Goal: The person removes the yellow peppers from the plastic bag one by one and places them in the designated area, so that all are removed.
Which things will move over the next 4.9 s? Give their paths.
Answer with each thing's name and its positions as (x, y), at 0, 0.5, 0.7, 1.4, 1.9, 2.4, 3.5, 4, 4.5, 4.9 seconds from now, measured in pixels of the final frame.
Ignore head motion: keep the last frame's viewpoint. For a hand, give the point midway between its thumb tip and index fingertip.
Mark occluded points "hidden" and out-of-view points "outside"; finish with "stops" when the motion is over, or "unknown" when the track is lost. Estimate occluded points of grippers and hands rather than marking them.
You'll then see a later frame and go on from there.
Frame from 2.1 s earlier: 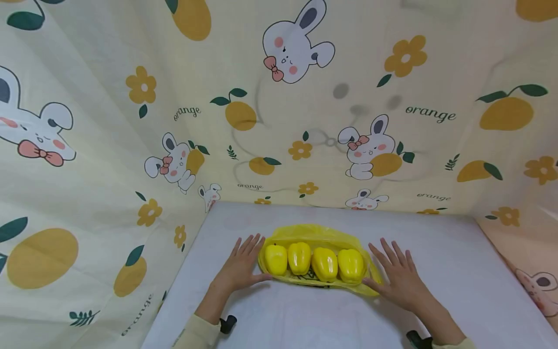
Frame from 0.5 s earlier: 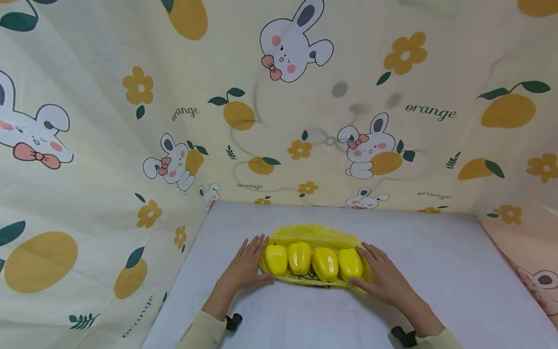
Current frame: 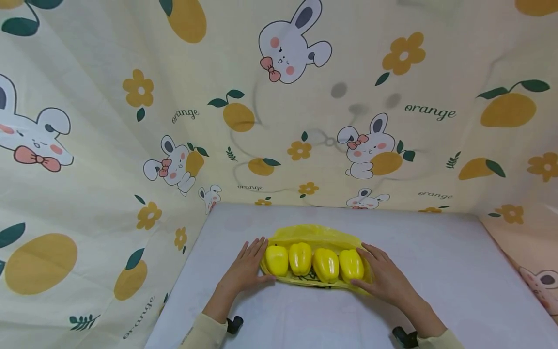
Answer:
yellow bell pepper: (351, 266) (352, 265) (353, 264) (358, 262) (364, 257) (368, 252) (379, 240) (379, 240) (376, 238) (373, 237)
right hand: (359, 266) (359, 264) (360, 264) (366, 262) (371, 258) (375, 253) (387, 240) (385, 239) (382, 237) (379, 236)

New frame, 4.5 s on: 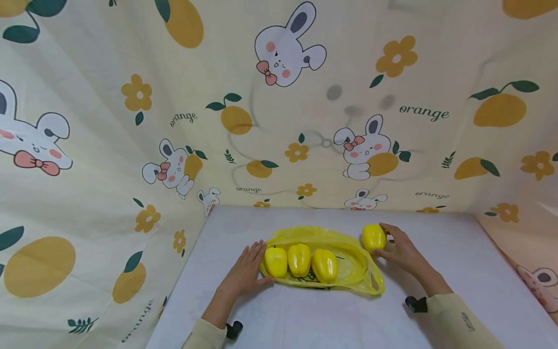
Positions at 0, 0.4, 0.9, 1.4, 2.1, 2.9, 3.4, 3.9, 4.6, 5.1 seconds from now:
right hand: (380, 237) (377, 237) (378, 237) (377, 238) (364, 248) (347, 258) (339, 262) (334, 263) stops

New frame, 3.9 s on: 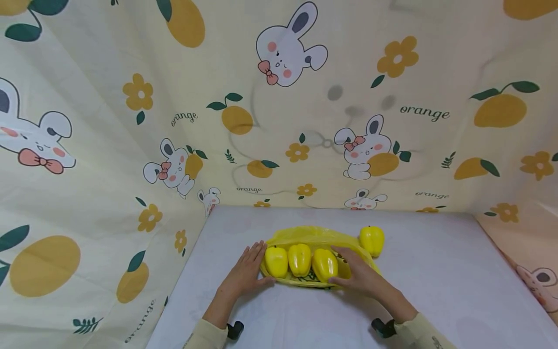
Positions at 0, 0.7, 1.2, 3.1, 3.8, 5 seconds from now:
yellow bell pepper: (325, 265) (325, 265) (326, 267) (356, 252) (373, 242) (398, 234)
right hand: (335, 263) (334, 265) (334, 265) (364, 253) (382, 244) (406, 236)

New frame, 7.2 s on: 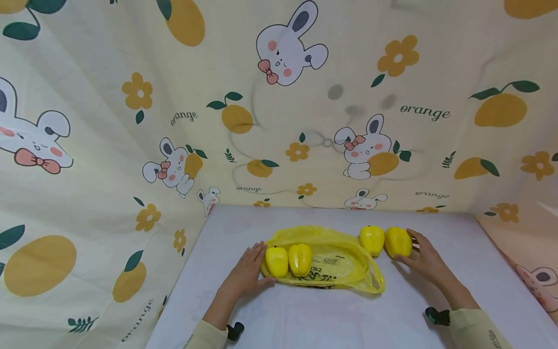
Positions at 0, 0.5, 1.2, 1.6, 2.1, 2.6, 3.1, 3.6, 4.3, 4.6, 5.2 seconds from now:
right hand: (405, 244) (403, 242) (385, 244) (371, 248) (352, 252) (338, 256) (324, 259) (315, 261) (308, 259) stops

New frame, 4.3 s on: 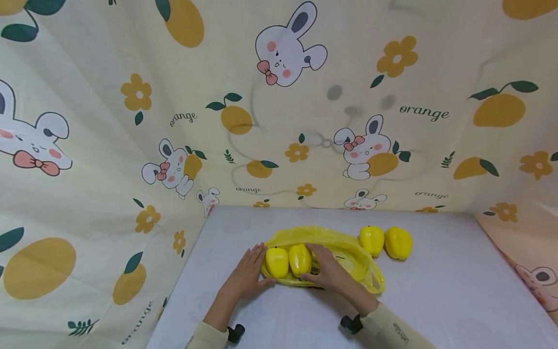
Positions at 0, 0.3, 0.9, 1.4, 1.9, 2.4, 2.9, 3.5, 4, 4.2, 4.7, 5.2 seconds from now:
yellow bell pepper: (300, 260) (300, 260) (302, 261) (307, 262) (317, 262) (330, 259) (348, 255) (367, 251) (382, 246) (388, 245) (402, 241) (418, 237)
right hand: (308, 259) (307, 259) (310, 260) (315, 261) (324, 261) (339, 260) (357, 256) (376, 252) (390, 248) (397, 246) (412, 242) (428, 239)

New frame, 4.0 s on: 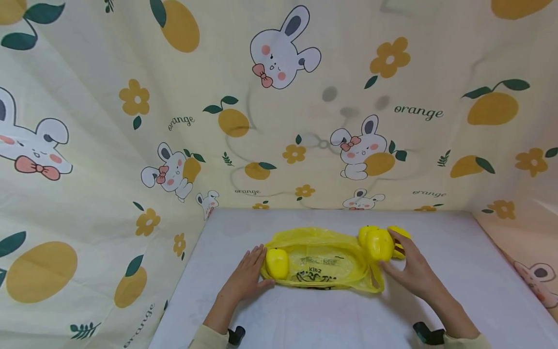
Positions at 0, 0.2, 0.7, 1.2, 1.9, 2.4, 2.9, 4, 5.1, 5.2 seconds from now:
yellow bell pepper: (380, 245) (386, 244) (400, 240) (415, 235) (428, 236) (426, 242) stops
right hand: (388, 247) (395, 245) (410, 240) (425, 237) (437, 238) (435, 241) (434, 243) (434, 240) (392, 238) (387, 239)

